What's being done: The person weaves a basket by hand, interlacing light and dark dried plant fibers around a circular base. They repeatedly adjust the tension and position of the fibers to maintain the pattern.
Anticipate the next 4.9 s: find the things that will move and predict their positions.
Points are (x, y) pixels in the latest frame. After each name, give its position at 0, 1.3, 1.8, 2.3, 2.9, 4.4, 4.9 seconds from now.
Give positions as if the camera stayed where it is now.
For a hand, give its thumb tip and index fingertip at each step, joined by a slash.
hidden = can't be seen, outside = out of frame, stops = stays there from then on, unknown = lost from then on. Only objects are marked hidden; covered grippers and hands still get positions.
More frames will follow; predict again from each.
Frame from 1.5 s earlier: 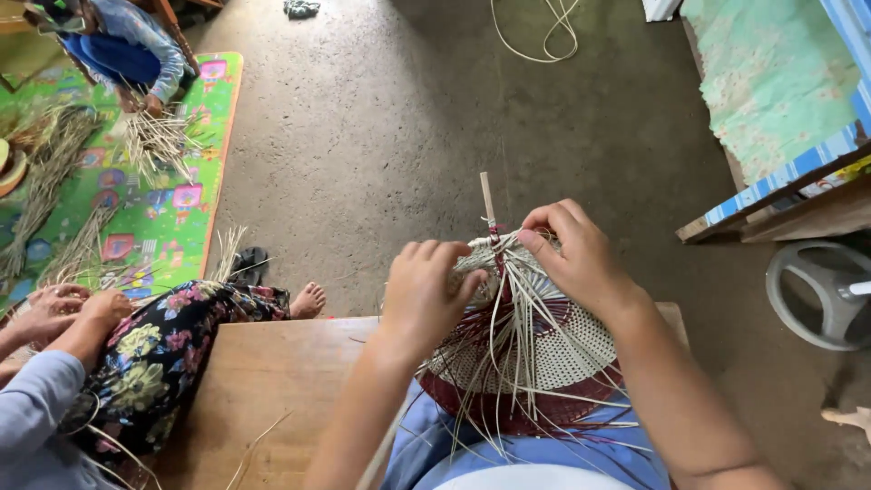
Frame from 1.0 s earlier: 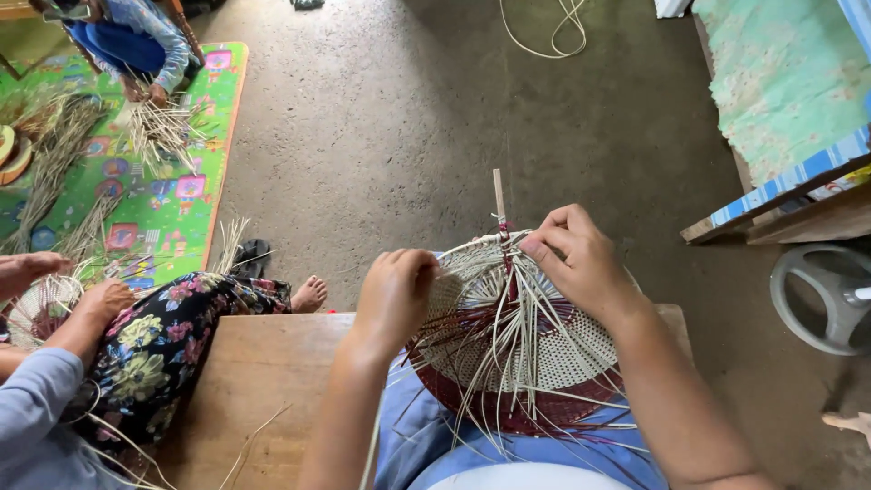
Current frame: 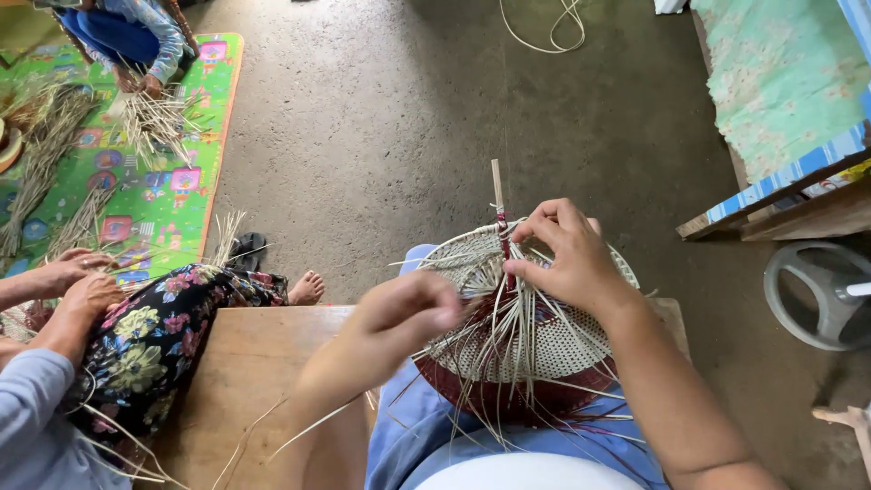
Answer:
round cream and maroon woven fan with stick handle and loose fibers: (517, 320) (506, 326) (502, 322) (496, 319) (500, 254) (540, 278) (546, 253)
left hand: (452, 314)/(453, 320) (496, 254)/(472, 239) (483, 260)/(484, 235) (461, 253)/(481, 230) (435, 265)/(427, 238) (517, 304)/(514, 246) (518, 272)/(515, 256)
right hand: (512, 264)/(518, 241) (493, 276)/(494, 241) (497, 239)/(506, 237) (543, 196)/(531, 204) (581, 152)/(583, 169) (523, 232)/(523, 233) (589, 194)/(582, 182)

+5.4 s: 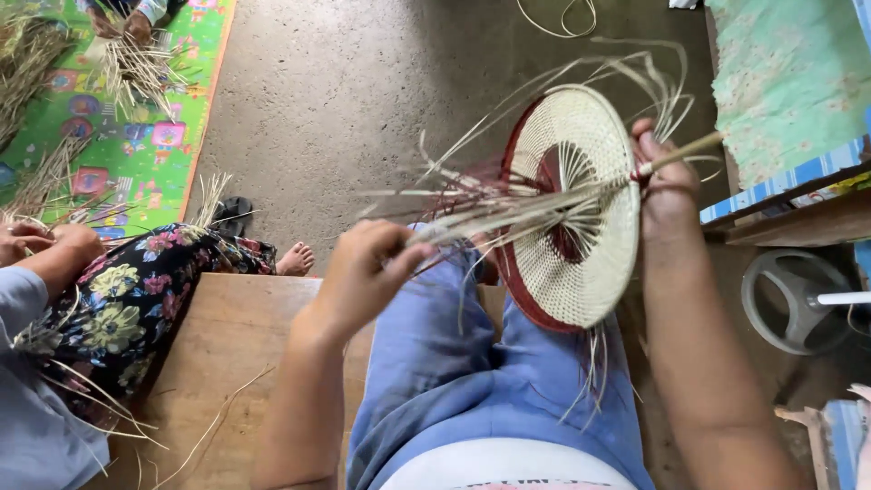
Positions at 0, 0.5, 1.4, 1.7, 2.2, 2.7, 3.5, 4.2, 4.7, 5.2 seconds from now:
round cream and maroon woven fan with stick handle and loose fibers: (569, 207) (500, 221) (524, 217) (541, 264) (530, 264) (528, 266) (541, 275) (533, 281) (519, 274) (519, 272)
left hand: (432, 249)/(420, 244) (487, 296)/(470, 232) (505, 286)/(496, 283) (521, 310)/(509, 302) (518, 311)/(509, 288) (491, 324)/(482, 312) (524, 328)/(518, 309) (494, 317)/(494, 308) (464, 299)/(457, 299) (468, 285)/(449, 295)
right hand: (644, 139)/(633, 132) (522, 208)/(513, 203) (484, 240)/(481, 235) (532, 247)/(518, 254) (525, 251)/(512, 260) (494, 265)/(500, 261) (492, 278)/(504, 281) (559, 287)/(536, 265) (479, 304)/(477, 293) (477, 312)/(471, 293)

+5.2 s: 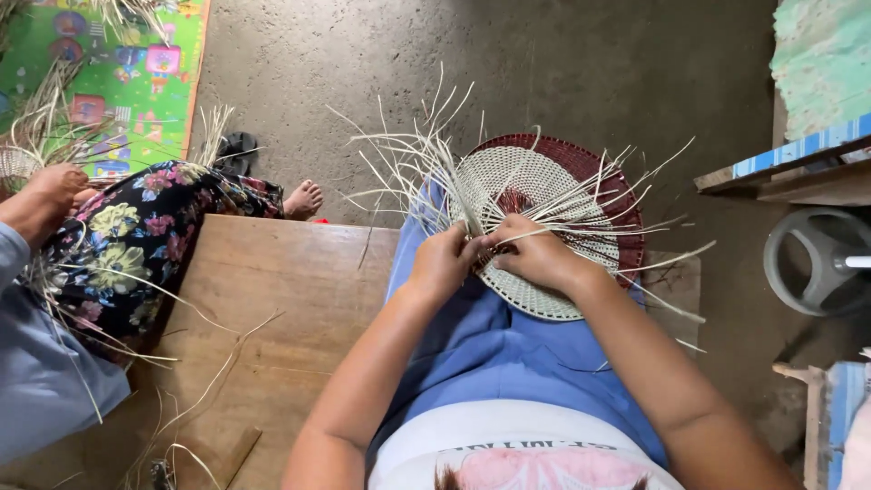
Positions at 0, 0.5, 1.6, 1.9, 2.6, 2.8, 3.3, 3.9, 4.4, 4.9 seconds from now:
round cream and maroon woven fan with stick handle and loose fibers: (544, 226) (540, 226) (576, 240) (577, 224) (542, 250) (549, 245) (536, 250) (538, 253) (536, 255) (538, 267)
left hand: (487, 238)/(465, 248) (490, 240)/(466, 254) (597, 194)/(579, 167) (553, 235)/(574, 207) (530, 280)/(535, 250) (518, 303)/(520, 249) (526, 314)/(507, 244) (521, 299)/(521, 240) (521, 301)/(523, 235) (525, 274)/(540, 246)
right hand: (495, 267)/(490, 246) (478, 268)/(478, 260) (596, 151)/(595, 158) (590, 203)/(585, 204) (538, 278)/(543, 266) (538, 276)/(539, 262) (526, 256)/(523, 247) (528, 249)/(528, 237) (534, 246)/(529, 237) (547, 259)/(541, 251)

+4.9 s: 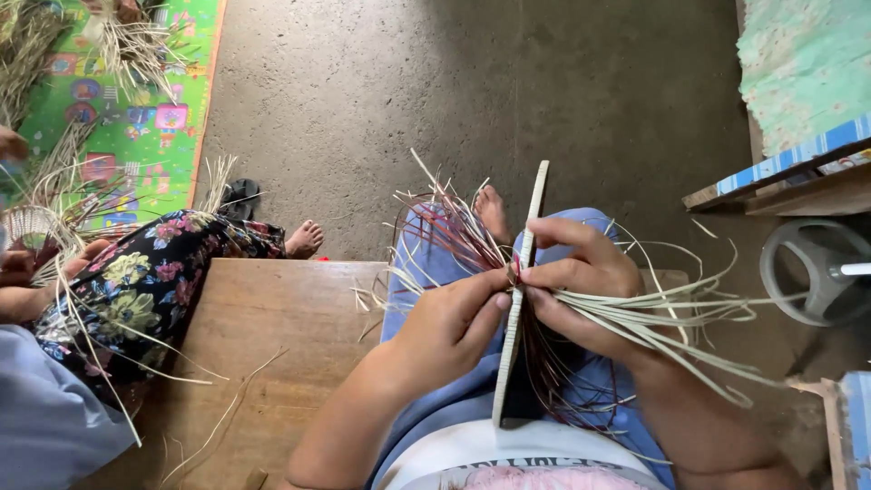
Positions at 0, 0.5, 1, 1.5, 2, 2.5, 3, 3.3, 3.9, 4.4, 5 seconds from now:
round cream and maroon woven fan with stick handle and loose fibers: (521, 291) (520, 295) (505, 289) (495, 286) (498, 286) (504, 271) (529, 285) (528, 288) (494, 276) (516, 271) (517, 257)
left hand: (510, 299)/(523, 272) (510, 294)/(519, 282) (489, 283)/(493, 275) (475, 280)/(479, 274) (484, 285)/(485, 268) (496, 361)/(483, 309) (517, 343)/(523, 295) (519, 350)/(522, 299) (484, 290)/(477, 254) (503, 261)/(497, 248) (512, 229)/(501, 228)
right hand: (529, 284)/(522, 276) (533, 289)/(526, 287) (504, 275)/(500, 272) (492, 269)/(486, 265) (502, 277)/(495, 264) (512, 286)/(517, 283) (539, 337)/(547, 329) (536, 346)/(543, 338) (501, 241)/(495, 234) (523, 243)/(528, 228) (530, 224)/(537, 203)

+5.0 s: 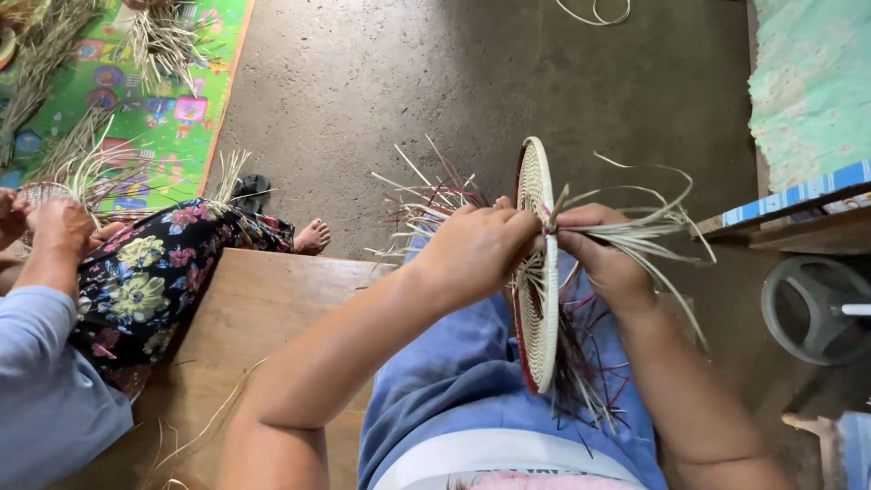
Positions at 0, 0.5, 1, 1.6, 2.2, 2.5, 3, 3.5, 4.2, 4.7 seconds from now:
round cream and maroon woven fan with stick handle and loose fibers: (536, 267) (545, 286) (556, 304) (547, 285) (545, 276) (531, 130) (550, 229) (548, 210) (565, 278) (573, 289)
left hand: (536, 238)/(524, 237) (521, 265)/(509, 257) (532, 279)/(516, 279) (535, 248)/(526, 247) (523, 239)/(514, 239) (492, 189)/(498, 169) (322, 230)/(315, 218) (559, 286)/(541, 261) (491, 275)/(501, 270) (488, 333)/(472, 288)
right hand: (550, 236)/(559, 216) (533, 242)/(542, 235) (545, 252)/(547, 245) (548, 238)/(554, 227) (538, 217)/(539, 209) (543, 136)/(534, 142) (538, 269)/(535, 267) (527, 208)/(527, 204) (511, 175)/(513, 172) (469, 295)/(476, 301)

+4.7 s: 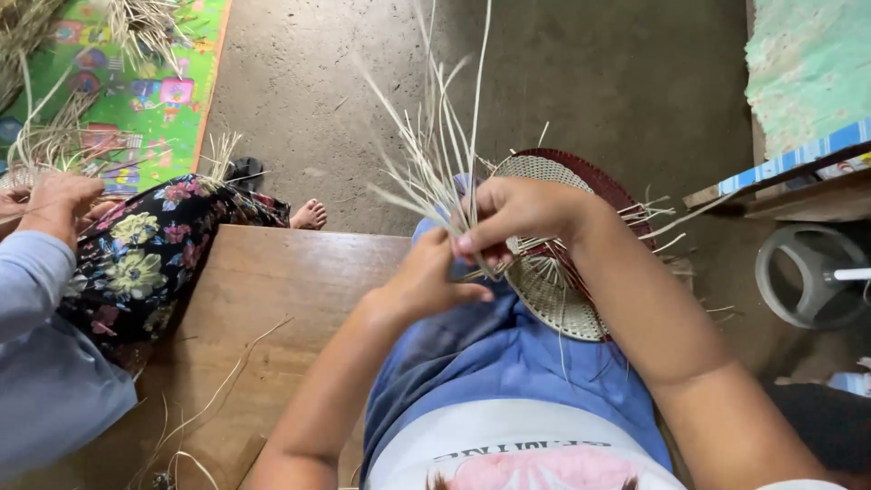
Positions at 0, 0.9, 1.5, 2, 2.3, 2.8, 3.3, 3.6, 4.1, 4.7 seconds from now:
round cream and maroon woven fan with stick handle and loose fibers: (565, 242) (527, 209) (519, 200) (523, 210) stops
left hand: (482, 291)/(465, 249) (487, 272)/(488, 275) (505, 264)/(509, 259) (499, 288)/(501, 280) (496, 309)/(491, 299) (482, 298)/(474, 301) (498, 294)/(492, 291) (495, 293)/(485, 290) (493, 288)/(485, 285) (497, 325)/(492, 314)
right hand: (461, 249)/(468, 255) (537, 277)/(531, 265) (511, 293)/(508, 274) (521, 291)/(514, 279) (516, 291)/(508, 284) (516, 291)/(511, 283) (516, 271)/(510, 274) (523, 281)/(509, 273) (518, 288)/(514, 277) (513, 290)/(511, 281)

